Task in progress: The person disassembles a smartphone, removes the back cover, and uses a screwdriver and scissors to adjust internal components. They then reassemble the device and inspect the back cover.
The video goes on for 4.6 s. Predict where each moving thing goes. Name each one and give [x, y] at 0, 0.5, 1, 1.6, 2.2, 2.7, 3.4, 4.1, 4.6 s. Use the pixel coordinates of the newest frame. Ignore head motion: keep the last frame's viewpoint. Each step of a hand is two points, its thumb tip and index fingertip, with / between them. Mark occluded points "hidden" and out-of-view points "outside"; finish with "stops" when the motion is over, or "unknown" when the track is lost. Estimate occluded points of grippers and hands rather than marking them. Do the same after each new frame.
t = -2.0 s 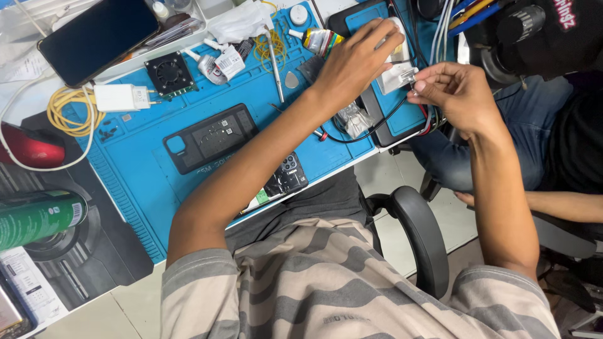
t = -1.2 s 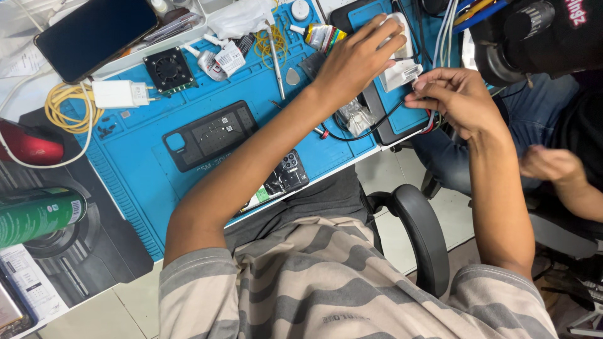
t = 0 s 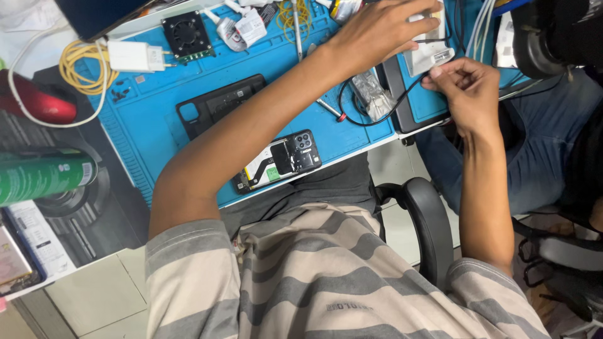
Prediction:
black smartphone with exposed back: [277, 162] [277, 162] [282, 166] [169, 71] [137, 33] [112, 24] [119, 36] [86, 20] [91, 22]
left hand: [414, 45]/[434, 24] [305, 180]/[297, 123] [297, 186]/[287, 135] [284, 134]/[288, 98] [267, 113]/[286, 105] [253, 96]/[268, 68] [279, 114]/[253, 65] [291, 113]/[252, 59] [291, 112]/[254, 59]
right hand: [434, 70]/[435, 72] [424, 110]/[425, 105] [357, 131]/[358, 126] [343, 108]/[345, 101] [304, 105]/[304, 99] [288, 101]/[290, 93] [284, 106]/[283, 97] [292, 94]/[287, 88] [289, 94]/[286, 90]

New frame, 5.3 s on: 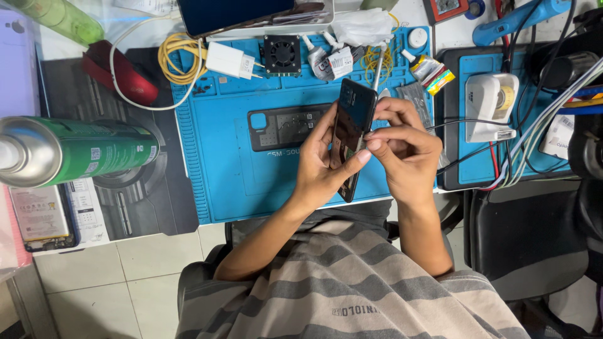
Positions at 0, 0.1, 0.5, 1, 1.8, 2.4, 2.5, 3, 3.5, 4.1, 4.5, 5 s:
left hand: [366, 154]/[343, 99] [367, 155]/[344, 99] [365, 155]/[345, 100] [368, 161]/[350, 106] [371, 166]/[353, 104] [374, 176]/[354, 105] [374, 175]/[354, 105] [374, 171]/[353, 105] [370, 161]/[354, 107] [371, 159]/[355, 109] [375, 169]/[358, 110] [376, 171]/[359, 107]
right hand: [367, 144]/[371, 135] [365, 143]/[370, 135] [364, 138]/[372, 128] [370, 137]/[388, 105] [392, 144]/[388, 141] [385, 149]/[382, 142] [389, 152]/[384, 144] [384, 146]/[380, 137] [382, 142]/[379, 134] [381, 142]/[379, 132] [385, 144]/[382, 132] [385, 144]/[382, 133]

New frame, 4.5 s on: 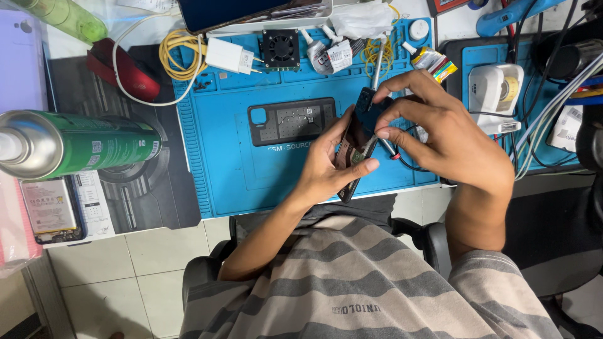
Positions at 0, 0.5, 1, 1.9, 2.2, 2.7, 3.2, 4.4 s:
black smartphone with exposed back: [359, 141] [360, 140] [361, 140] [359, 140] [359, 141] [362, 141] [357, 139] [323, 141]
left hand: [375, 165]/[359, 106] [377, 167]/[359, 104] [376, 163]/[359, 104] [373, 158]/[360, 105] [373, 158]/[361, 106] [373, 158]/[361, 107] [370, 149]/[359, 103] [334, 170]/[320, 105]
right hand: [384, 139]/[381, 127] [384, 139]/[381, 128] [386, 142]/[382, 130] [382, 136]/[380, 127] [382, 135]/[379, 127] [380, 137]/[373, 85] [367, 140]/[370, 98] [424, 103]/[430, 85]

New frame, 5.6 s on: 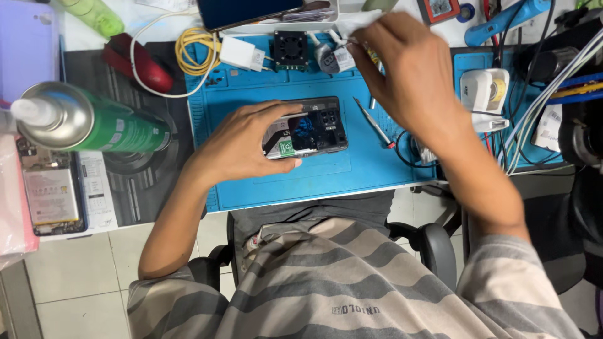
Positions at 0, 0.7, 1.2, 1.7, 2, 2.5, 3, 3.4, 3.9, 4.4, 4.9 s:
black smartphone with exposed back: [298, 130] [301, 154] [330, 160] [343, 143] [340, 137] [341, 135] [348, 134] [346, 143] stops
black-handled scissors: hidden hidden [418, 124] [418, 120] [440, 105] [428, 162] [407, 163] [404, 166] stops
long dark plastic packet: [426, 153] [421, 101] [474, 93] [494, 94] stops
left hand: [296, 165]/[298, 107] [296, 184]/[305, 127] [325, 188]/[337, 130] [335, 172]/[350, 108] [330, 166]/[352, 95] [333, 162]/[359, 83] [337, 168]/[362, 74] [335, 175]/[361, 79] [338, 178]/[360, 85] [336, 179]/[361, 88] [331, 177]/[359, 84]
right hand: [360, 50]/[362, 44] [416, 116]/[427, 98] [435, 121]/[445, 108] [419, 155]/[428, 123] [443, 141]/[437, 109] [443, 193]/[438, 159] [439, 200]/[422, 155] [438, 205]/[416, 156] [439, 203]/[415, 156] [439, 203]/[414, 159] [440, 193]/[416, 159]

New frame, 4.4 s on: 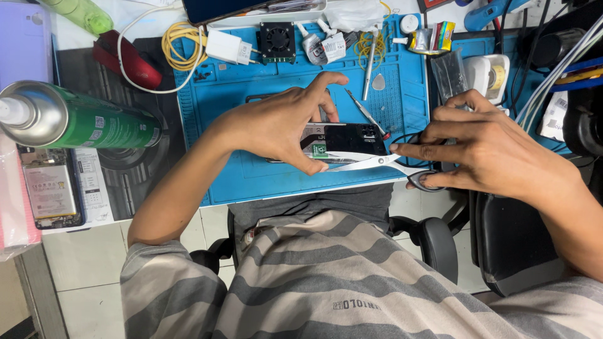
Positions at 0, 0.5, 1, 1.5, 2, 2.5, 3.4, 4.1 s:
black smartphone with exposed back: [330, 141] [329, 139] [330, 137] [331, 135] [325, 125] [323, 120] [335, 125] [327, 140]
black-handled scissors: [384, 161] [383, 158] [382, 157] [390, 139] [428, 82] [410, 85] [404, 84] [404, 84]
right hand: [425, 196]/[399, 152] [425, 185]/[400, 151] [425, 180]/[398, 150] [429, 163]/[406, 133] [425, 108]/[451, 91] [405, 115]/[422, 106] [376, 102]/[380, 70] [371, 116]/[370, 109]

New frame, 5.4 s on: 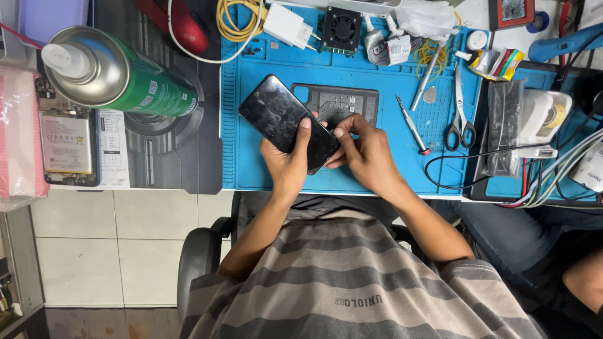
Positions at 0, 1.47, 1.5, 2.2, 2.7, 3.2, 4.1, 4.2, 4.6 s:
black smartphone with exposed back: [288, 123] [279, 131] [281, 131] [340, 125] [337, 134] [342, 137] [344, 134] [348, 132] [355, 127]
left hand: [307, 121]/[309, 116] [287, 131]/[289, 117] [286, 131]/[290, 115] [356, 137]/[322, 89] [366, 153]/[326, 94] [360, 133]/[344, 92] [331, 132]/[336, 89] [335, 131]/[337, 90] [361, 139]/[334, 87]
right hand: [336, 131]/[336, 135] [343, 105]/[341, 97] [345, 109]/[342, 102] [378, 168]/[384, 157] [389, 175]/[394, 159] [436, 110]/[438, 94] [436, 109]/[439, 96] [437, 110]/[440, 95] [438, 108]/[440, 87]

